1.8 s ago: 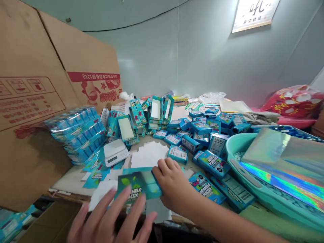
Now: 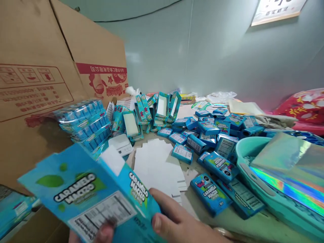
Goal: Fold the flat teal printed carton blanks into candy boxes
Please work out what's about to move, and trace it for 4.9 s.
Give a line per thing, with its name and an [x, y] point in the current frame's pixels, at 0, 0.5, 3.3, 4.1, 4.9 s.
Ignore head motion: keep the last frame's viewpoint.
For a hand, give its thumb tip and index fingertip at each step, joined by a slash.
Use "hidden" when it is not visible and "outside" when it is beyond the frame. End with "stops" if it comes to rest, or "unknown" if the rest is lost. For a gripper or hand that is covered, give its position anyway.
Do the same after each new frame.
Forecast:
teal printed candy carton: [99, 199] [154, 235] [123, 116] stops
teal printed candy carton: [157, 169] [157, 169] [157, 169] [157, 173] [153, 175]
right hand: [156, 215]/[143, 199] [169, 215]/[155, 223] unknown

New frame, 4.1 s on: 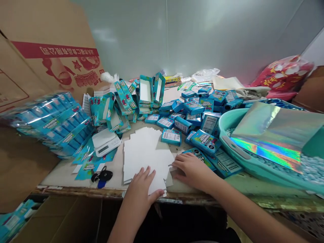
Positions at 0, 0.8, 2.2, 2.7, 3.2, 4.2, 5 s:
teal printed candy carton: [147, 161] [143, 163] [144, 171] [144, 172] [146, 169] [143, 163] [121, 189]
left hand: [162, 190]/[155, 171] [155, 186]/[154, 180] [146, 209]/[143, 191] [149, 200]/[151, 201] [143, 188]/[146, 190] [119, 175]/[119, 176] [137, 205]/[50, 177]
right hand: [175, 177]/[174, 169] [167, 185]/[159, 171] [167, 178]/[157, 178] [167, 197]/[158, 189] [164, 175]/[157, 181] [168, 179]/[171, 159] [172, 214]/[157, 148]

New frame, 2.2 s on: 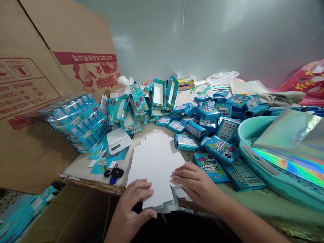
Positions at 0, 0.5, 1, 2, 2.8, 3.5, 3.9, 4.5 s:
teal printed candy carton: [154, 172] [154, 174] [156, 171] [155, 164] [136, 188] [171, 162] [171, 165] [168, 174]
left hand: [156, 211]/[153, 193] [158, 203]/[161, 204] [153, 189]/[156, 191] [134, 173]/[134, 175] [155, 205]/[82, 167] [171, 176]/[146, 141] [159, 174]/[148, 147] [161, 186]/[149, 155]
right hand: [179, 183]/[169, 181] [177, 203]/[168, 193] [175, 179]/[168, 185] [181, 184]/[186, 164] [195, 220]/[177, 152] [219, 186]/[180, 138] [200, 162]/[184, 177] [191, 168]/[181, 170]

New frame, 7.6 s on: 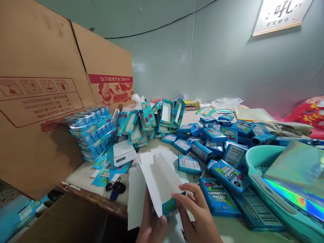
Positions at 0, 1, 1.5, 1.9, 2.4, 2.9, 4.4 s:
teal printed candy carton: [163, 184] [156, 197] [186, 233] [138, 217] [158, 185] [156, 188] [155, 193]
right hand: [183, 203]/[173, 197] outside outside outside [195, 216]/[185, 219] [194, 204]/[178, 198] [176, 214]/[178, 204]

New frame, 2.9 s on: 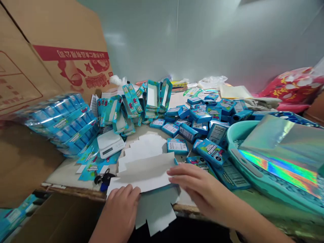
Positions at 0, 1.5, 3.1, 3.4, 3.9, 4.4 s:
teal printed candy carton: [144, 175] [145, 178] [150, 172] [147, 175] [145, 178] [148, 158]
left hand: [134, 193]/[139, 198] [146, 192]/[147, 197] unknown
right hand: [180, 185]/[165, 183] [165, 192]/[167, 184] [157, 178]/[156, 176] [148, 200]/[152, 183] [150, 192]/[155, 185] [158, 202]/[165, 152]

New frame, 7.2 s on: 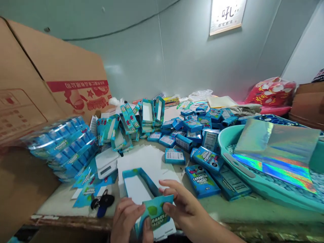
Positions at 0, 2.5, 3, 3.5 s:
teal printed candy carton: [147, 199] [147, 116] [148, 100] [149, 104]
left hand: [145, 216]/[145, 213] [150, 212]/[146, 194] unknown
right hand: [165, 207]/[159, 184] [160, 131]/[151, 130] [146, 115]/[146, 111] [153, 146]/[151, 144]

